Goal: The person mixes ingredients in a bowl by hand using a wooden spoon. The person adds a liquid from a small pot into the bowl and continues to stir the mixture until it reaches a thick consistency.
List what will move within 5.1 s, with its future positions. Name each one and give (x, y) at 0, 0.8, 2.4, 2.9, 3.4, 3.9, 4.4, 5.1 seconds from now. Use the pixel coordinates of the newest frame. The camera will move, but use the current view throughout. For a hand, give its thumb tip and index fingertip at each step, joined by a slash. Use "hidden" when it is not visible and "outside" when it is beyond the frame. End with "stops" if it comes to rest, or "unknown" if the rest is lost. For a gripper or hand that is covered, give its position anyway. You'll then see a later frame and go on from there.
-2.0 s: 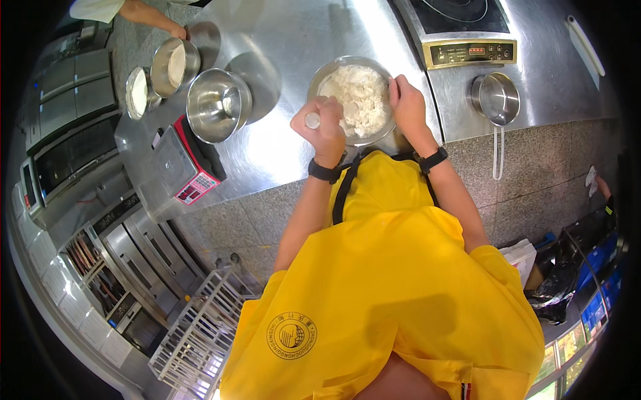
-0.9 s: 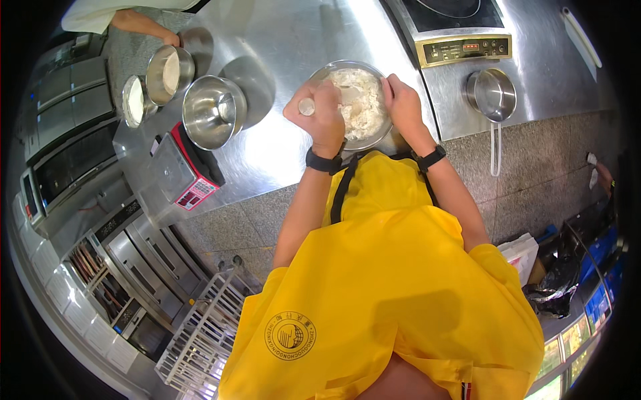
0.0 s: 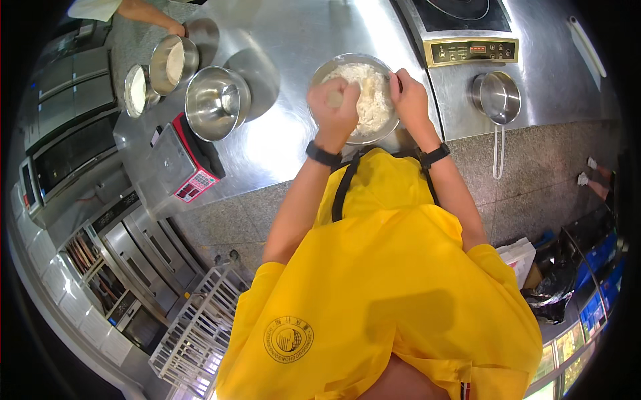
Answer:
wooden stirring stick: (339, 100) (339, 119) (331, 130) (319, 87) (327, 124) (310, 88) (348, 119) (375, 96)
left hand: (353, 87)/(350, 102) (354, 105)/(354, 118) (340, 118)/(337, 131) (328, 68)/(332, 82) (338, 110)/(335, 124) (314, 65)/(320, 80) (365, 114)/(361, 123) (328, 119)/(306, 112)
right hand: (390, 75)/(396, 82) (389, 76)/(396, 83) (383, 70)/(390, 76) (388, 70)/(394, 77) (388, 69)/(395, 76) (384, 70)/(391, 77) (393, 75)/(394, 72) (367, 93)/(378, 98)

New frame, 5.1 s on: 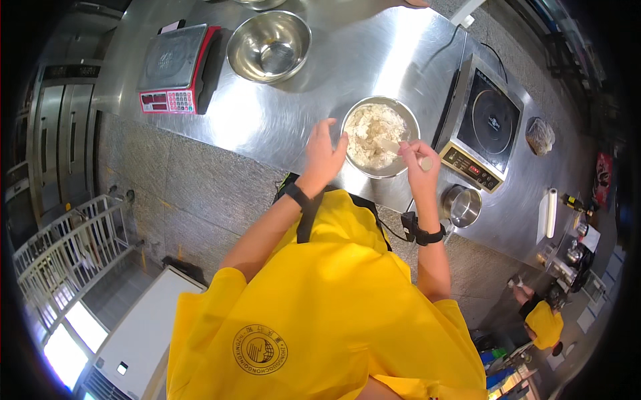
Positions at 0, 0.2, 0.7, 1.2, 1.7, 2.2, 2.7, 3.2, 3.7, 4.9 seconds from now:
wooden stirring stick: (404, 152) (415, 144) (397, 117) (401, 152) (419, 123) (410, 158) (426, 131) (414, 157) (419, 138) (398, 146)
left hand: (352, 139)/(336, 120) (345, 139)/(338, 132) (344, 122)/(342, 118) (344, 122)/(341, 120) (350, 127)/(348, 125) (348, 124)/(347, 120) (350, 127)/(348, 123) (349, 125)/(348, 121) (352, 129)/(351, 127) (338, 138)/(335, 135)
right hand: (401, 146)/(404, 154) (411, 128)/(409, 144) (395, 100)/(396, 118) (407, 139)/(409, 155) (435, 111)/(430, 127) (424, 145)/(419, 158) (444, 122)/(439, 136) (424, 153)/(420, 160) (436, 132)/(430, 142) (390, 138)/(389, 151)

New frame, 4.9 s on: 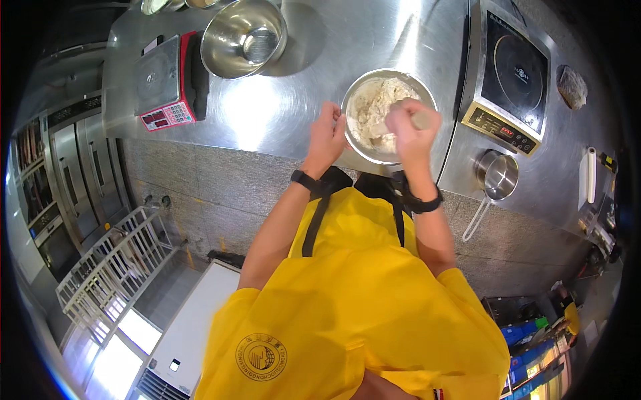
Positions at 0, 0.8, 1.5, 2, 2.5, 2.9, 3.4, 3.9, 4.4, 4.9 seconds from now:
wooden stirring stick: (407, 120) (403, 154) (399, 113) (405, 91) (453, 123) (412, 103) (430, 136) (451, 109) (411, 114) (426, 143)
steel mixing bowl with dough: (389, 116) (390, 116) (391, 115) (391, 110) (394, 121) (396, 116) (396, 107) stops
left hand: (344, 116)/(341, 114) (347, 119)/(344, 118) (349, 121)/(347, 123) (347, 108)/(344, 108) (353, 104)/(350, 101) (354, 113)/(350, 110) (350, 103)/(347, 103) stops
right hand: (395, 111)/(397, 127) (399, 151)/(411, 165) (402, 98)/(403, 111) (405, 75)/(408, 93) (476, 124)/(466, 134) (415, 89)/(415, 105) (449, 132)/(449, 152) (475, 95)/(473, 116) (396, 97)/(400, 111) (438, 148)/(446, 167)

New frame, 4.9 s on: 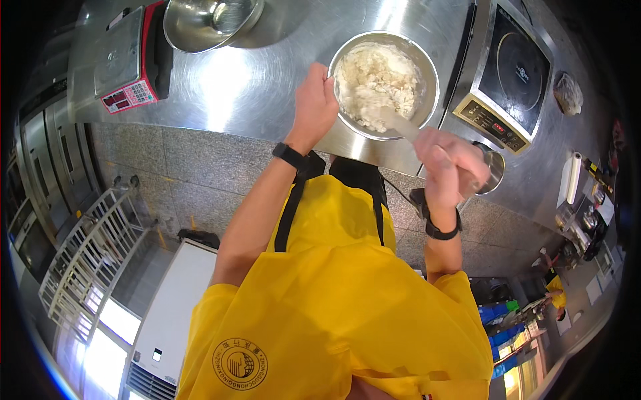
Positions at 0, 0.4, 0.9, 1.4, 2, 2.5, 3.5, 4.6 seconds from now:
wooden stirring stick: (421, 139) (442, 116) (417, 87) (415, 129) (412, 81) (418, 146) (412, 105) (402, 122)
left hand: (331, 79)/(327, 77) (331, 75)/(327, 71) (335, 74)/(330, 73) (328, 67)/(323, 67) (334, 77)/(331, 74) (335, 75)/(330, 71) (332, 80)/(328, 79) (336, 80)/(332, 79)
right hand: (434, 147)/(440, 168) (465, 111)/(460, 134) (413, 63)/(411, 74) (423, 135)/(427, 153) (427, 66)/(420, 81) (427, 158)/(438, 177) (428, 94)/(423, 110) (404, 116)/(412, 135)

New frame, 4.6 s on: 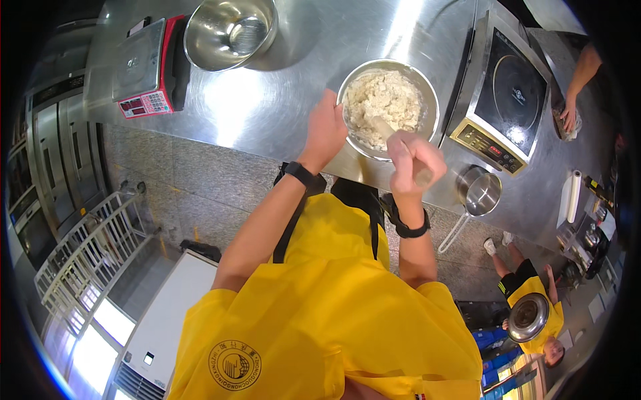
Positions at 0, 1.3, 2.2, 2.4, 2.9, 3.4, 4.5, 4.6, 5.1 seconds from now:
wooden stirring stick: (398, 146) (391, 148) (410, 118) (412, 137) (443, 126) (427, 127) (424, 141) (403, 156) (425, 168)
steel mixing bowl with dough: (388, 110) (385, 112) (384, 115) (386, 117) (394, 130) (389, 125) (394, 128) (396, 129) (381, 126)
left hand: (341, 105)/(336, 105) (339, 94)/(334, 93) (340, 110)/(336, 105) (341, 106)/(336, 99) (349, 118)/(347, 114) (343, 120)/(342, 114) (349, 121)/(348, 116) (352, 119)/(349, 114) (335, 115)/(332, 111)
right hand: (400, 140)/(407, 158) (386, 142)/(392, 156) (421, 106)/(418, 123) (425, 134)/(421, 149) (464, 120)/(457, 139) (454, 123)/(450, 141) (435, 133)/(427, 145) (400, 147)/(398, 158) (446, 168)/(436, 181)

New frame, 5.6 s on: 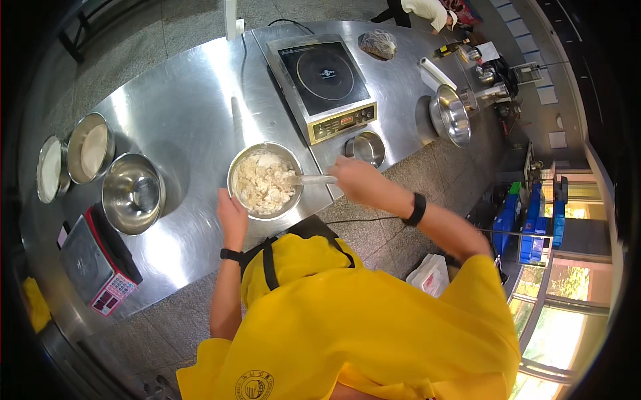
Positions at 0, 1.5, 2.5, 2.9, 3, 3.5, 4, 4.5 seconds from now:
wooden stirring stick: (322, 180) (287, 196) (263, 179) (244, 199) (240, 207) (273, 206) (259, 197) (265, 207)
left hand: (233, 196)/(231, 195) (299, 208)/(297, 190) (274, 164)/(274, 174) (247, 181)/(252, 194) (242, 191)/(250, 205) (290, 196)/(289, 204) (264, 188)/(268, 193) (276, 200)/(274, 208)
right hand: (339, 177)/(335, 174) (302, 192)/(305, 205) (277, 151)/(277, 160) stops

